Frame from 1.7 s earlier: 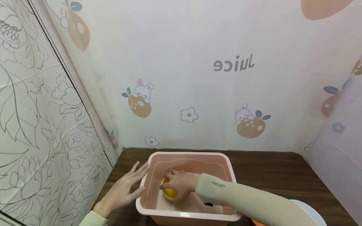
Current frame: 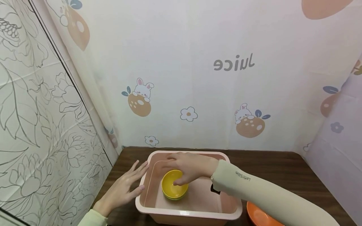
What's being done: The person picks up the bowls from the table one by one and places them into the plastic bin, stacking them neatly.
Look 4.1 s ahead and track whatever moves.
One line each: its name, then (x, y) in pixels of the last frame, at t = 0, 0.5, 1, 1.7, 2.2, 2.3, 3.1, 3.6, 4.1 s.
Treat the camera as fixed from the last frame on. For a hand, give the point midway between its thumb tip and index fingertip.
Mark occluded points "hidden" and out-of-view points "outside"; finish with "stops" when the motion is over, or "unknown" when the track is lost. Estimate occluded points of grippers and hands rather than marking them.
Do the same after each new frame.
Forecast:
right hand: (172, 177) (184, 162) (207, 154) (242, 160) (248, 171) (249, 173) (256, 188) (253, 198) (254, 204)

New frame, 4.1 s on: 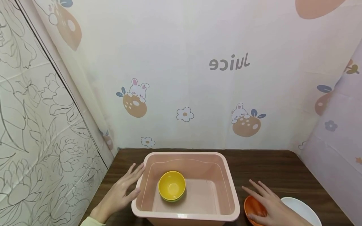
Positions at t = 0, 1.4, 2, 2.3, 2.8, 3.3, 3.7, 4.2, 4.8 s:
right hand: (251, 203) (251, 212) (251, 216) stops

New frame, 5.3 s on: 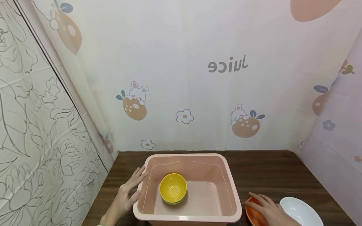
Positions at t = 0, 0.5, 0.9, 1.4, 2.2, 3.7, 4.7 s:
orange bowl: (262, 212) (261, 210) (262, 204) (262, 196) (261, 191) (260, 177) (262, 171)
right hand: (253, 218) (252, 213) (255, 209) (256, 202) (254, 197) (254, 182) (255, 176)

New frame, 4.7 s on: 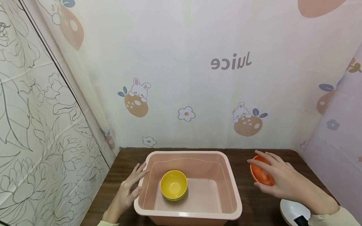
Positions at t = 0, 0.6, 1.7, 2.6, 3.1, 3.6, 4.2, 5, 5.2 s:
orange bowl: (264, 170) (263, 168) (256, 166) (247, 161) (241, 158) (238, 158) (228, 155) (217, 156) (214, 157)
right hand: (256, 175) (256, 173) (249, 171) (240, 165) (235, 162) (232, 162) (222, 163) (211, 168) (208, 169)

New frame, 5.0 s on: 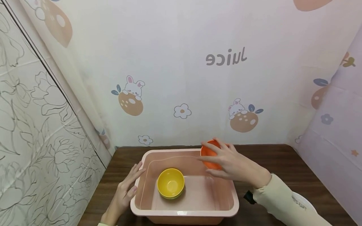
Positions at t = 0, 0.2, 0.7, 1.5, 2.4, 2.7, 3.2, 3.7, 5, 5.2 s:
orange bowl: (214, 155) (211, 156) (205, 157) (191, 158) (184, 164) (183, 165) (179, 168) (176, 170) (170, 179) (170, 179)
right hand: (208, 167) (205, 168) (200, 169) (185, 171) (180, 177) (178, 179) (175, 183) (171, 185) (165, 194) (165, 194)

